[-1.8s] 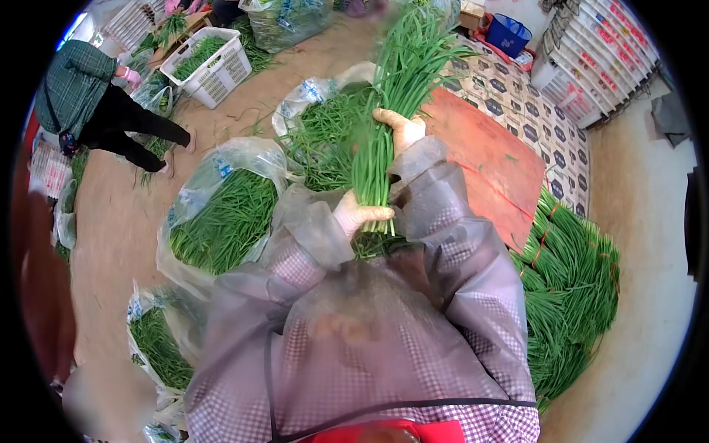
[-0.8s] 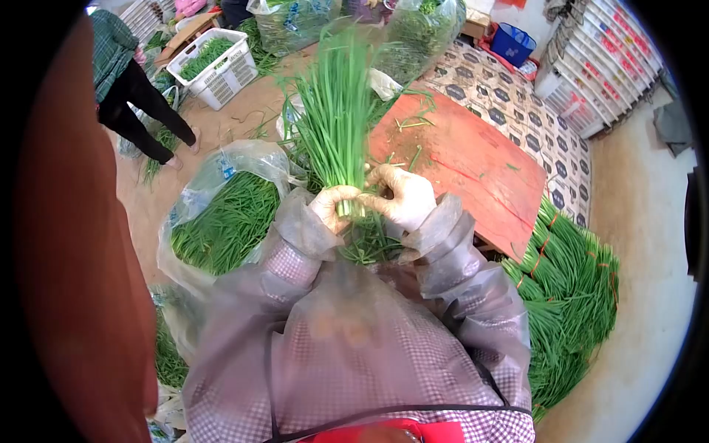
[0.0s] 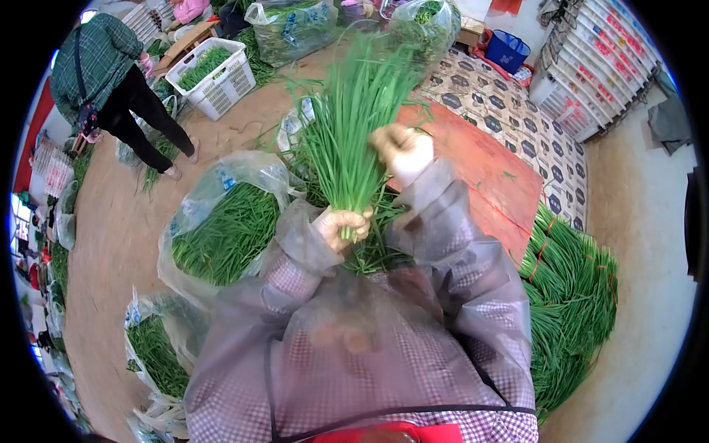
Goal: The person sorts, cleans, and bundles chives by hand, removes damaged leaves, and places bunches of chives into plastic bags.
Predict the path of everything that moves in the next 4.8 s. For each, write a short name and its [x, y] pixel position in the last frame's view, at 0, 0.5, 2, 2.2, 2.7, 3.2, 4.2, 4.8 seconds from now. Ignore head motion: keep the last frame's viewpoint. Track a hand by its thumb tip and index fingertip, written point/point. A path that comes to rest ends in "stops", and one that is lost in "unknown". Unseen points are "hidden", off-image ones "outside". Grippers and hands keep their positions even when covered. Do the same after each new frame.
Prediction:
bunch of green chives: [350, 142] [335, 139] [398, 124] [419, 150] [401, 136] [398, 131] [405, 133] [379, 130]
left hand: [358, 220]/[370, 201] [339, 213]/[360, 184] [354, 185]/[349, 165] [360, 184]/[357, 167] [335, 182]/[337, 151] [332, 178]/[332, 155] [335, 178]/[340, 149] [328, 178]/[320, 150]
right hand: [377, 138]/[374, 137] [395, 155]/[386, 154] [338, 199]/[339, 170] [357, 172]/[356, 163] [357, 212]/[351, 213] [362, 169]/[363, 157] [364, 152]/[372, 145] [411, 187]/[404, 197]

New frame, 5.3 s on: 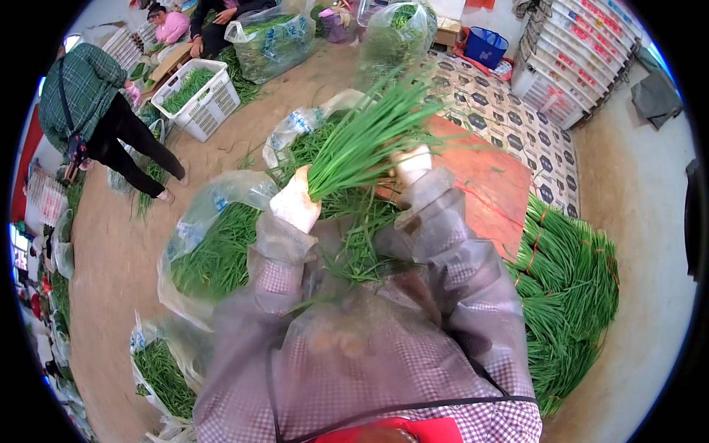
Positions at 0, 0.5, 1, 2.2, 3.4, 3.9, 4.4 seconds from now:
bunch of green chives: [366, 138] [341, 121] [362, 122] [425, 142] [436, 137] [430, 144] [415, 145]
left hand: [317, 195]/[308, 165] [304, 186]/[289, 159] [329, 188]/[311, 162] [361, 199]/[366, 166] [375, 190]/[382, 176] [320, 179]/[316, 170] [380, 190]/[382, 181]
right hand: [383, 146]/[383, 147] [422, 200]/[407, 213] [336, 190]/[347, 189] [412, 147]/[403, 131] [418, 130]/[415, 129] [439, 126]/[438, 124] [429, 132]/[425, 124]

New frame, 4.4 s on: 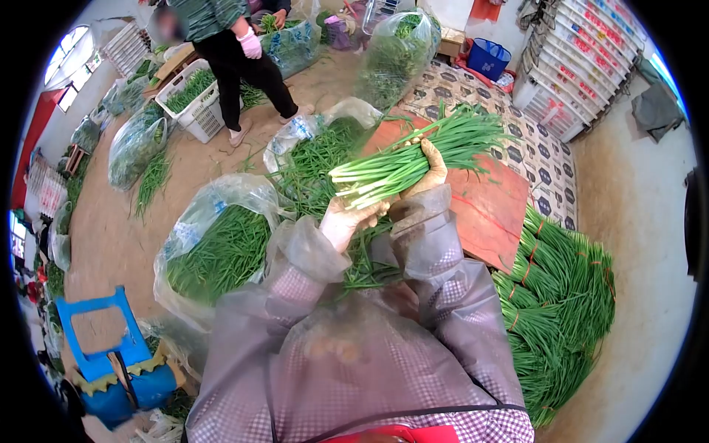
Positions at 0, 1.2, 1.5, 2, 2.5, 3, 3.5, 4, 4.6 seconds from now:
bunch of green chives: [412, 157] [433, 151] [435, 153] [463, 155] [407, 160] [381, 170] [373, 178] [368, 193] [359, 197]
left hand: [376, 201]/[378, 192] [361, 202]/[358, 193] [355, 203]/[356, 184] [261, 186]/[262, 176] [374, 144]/[380, 137] [353, 144]/[361, 141] [341, 152]/[355, 152] [346, 155]/[346, 150] unknown
right hand: [426, 144]/[423, 137] [430, 150]/[428, 139] [427, 156]/[426, 144] [469, 153]/[465, 131] [381, 182]/[375, 167] [360, 203]/[356, 175] [351, 216]/[345, 189] [355, 227]/[344, 196] [352, 233]/[334, 202]

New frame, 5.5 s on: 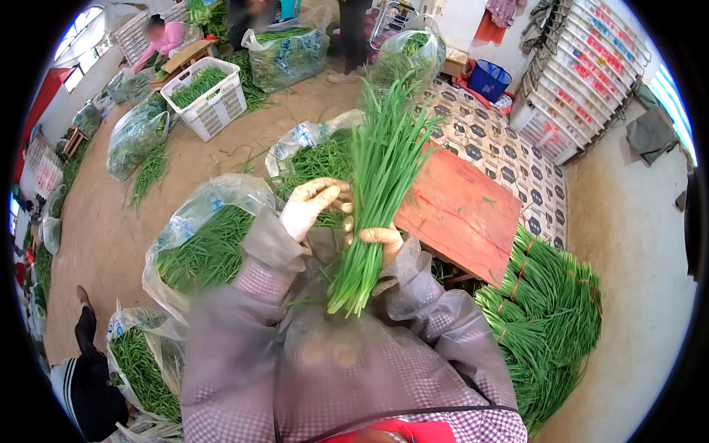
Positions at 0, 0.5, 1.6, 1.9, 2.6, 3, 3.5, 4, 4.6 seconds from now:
bunch of green chives: [374, 205] [376, 211] [367, 216] [364, 219] [367, 218] [360, 215] [384, 201] [291, 174] [264, 178]
left hand: [335, 190]/[343, 189] [363, 200]/[368, 176] [354, 200]/[355, 202] [314, 167]/[313, 170] [287, 167]/[285, 152] [345, 163]/[348, 148] [267, 146]/[266, 135] [341, 182]/[339, 170] [253, 156]/[253, 149]
right hand: [365, 235]/[349, 207] [361, 248]/[347, 219] [353, 252]/[343, 222] [357, 252]/[337, 227] [361, 253]/[343, 224] [345, 253]/[339, 223] [367, 232]/[364, 206] [336, 208]/[340, 165] [387, 224]/[384, 233]

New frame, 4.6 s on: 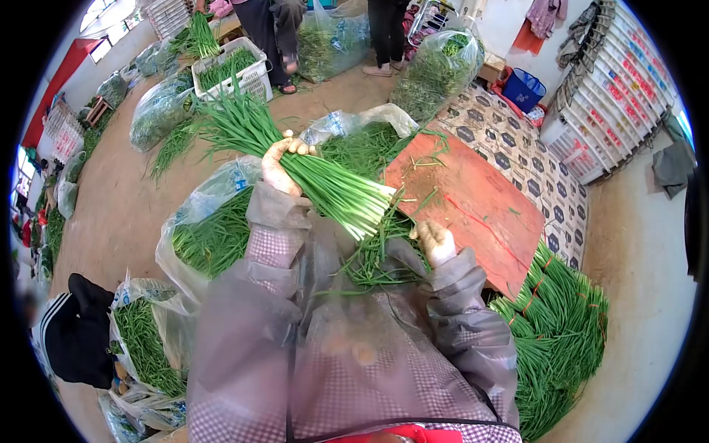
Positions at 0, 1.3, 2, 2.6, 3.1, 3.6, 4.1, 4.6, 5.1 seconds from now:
bunch of green chives: [297, 164] [299, 171] [361, 194] [348, 179] [476, 127] [542, 191] [490, 200] [481, 197] [481, 197]
left hand: [288, 140]/[288, 133] [288, 154]/[294, 143] [364, 202]/[373, 198] [354, 181]/[364, 174] [484, 171]/[486, 151] [534, 215]/[531, 186] [362, 128]/[360, 120] [235, 235]/[232, 227] [248, 292]/[253, 299]
right hand: [417, 225]/[412, 234] [400, 245]/[395, 243] [430, 122]/[419, 120] [413, 179]/[429, 147] [433, 183]/[485, 143] [492, 210]/[502, 196] [478, 207]/[506, 203] [506, 180]/[513, 171] [301, 214]/[293, 205]

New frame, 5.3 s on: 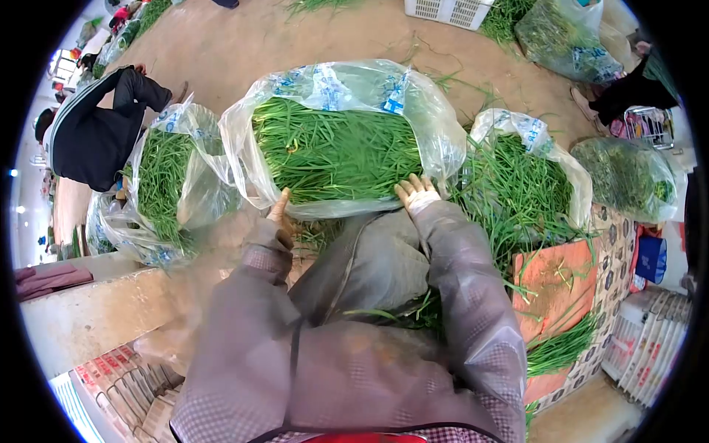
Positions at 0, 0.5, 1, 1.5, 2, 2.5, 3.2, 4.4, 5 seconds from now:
clear plastic bag of chives: [341, 142] [342, 136] [353, 153] [353, 165] [341, 155] [313, 126] [316, 137] [340, 147] [340, 147]
bunch of green chives: hidden hidden hidden hidden hidden hidden [307, 116] [328, 153] [348, 167]
left hand: [288, 193]/[291, 195] [289, 191]/[291, 195] [315, 220]/[319, 228] [270, 163]/[276, 148] [266, 138]/[255, 120] [242, 118]/[227, 98] [247, 115]/[233, 91] [299, 178]/[275, 137] [302, 197]/[272, 157]
right hand: [404, 198]/[398, 188] [418, 191]/[414, 187] [447, 205]/[438, 197] [446, 241]/[430, 221] [428, 192]/[420, 178] [346, 86]/[349, 67] [323, 121]/[314, 83] [347, 172]/[327, 129] [311, 164]/[311, 174]

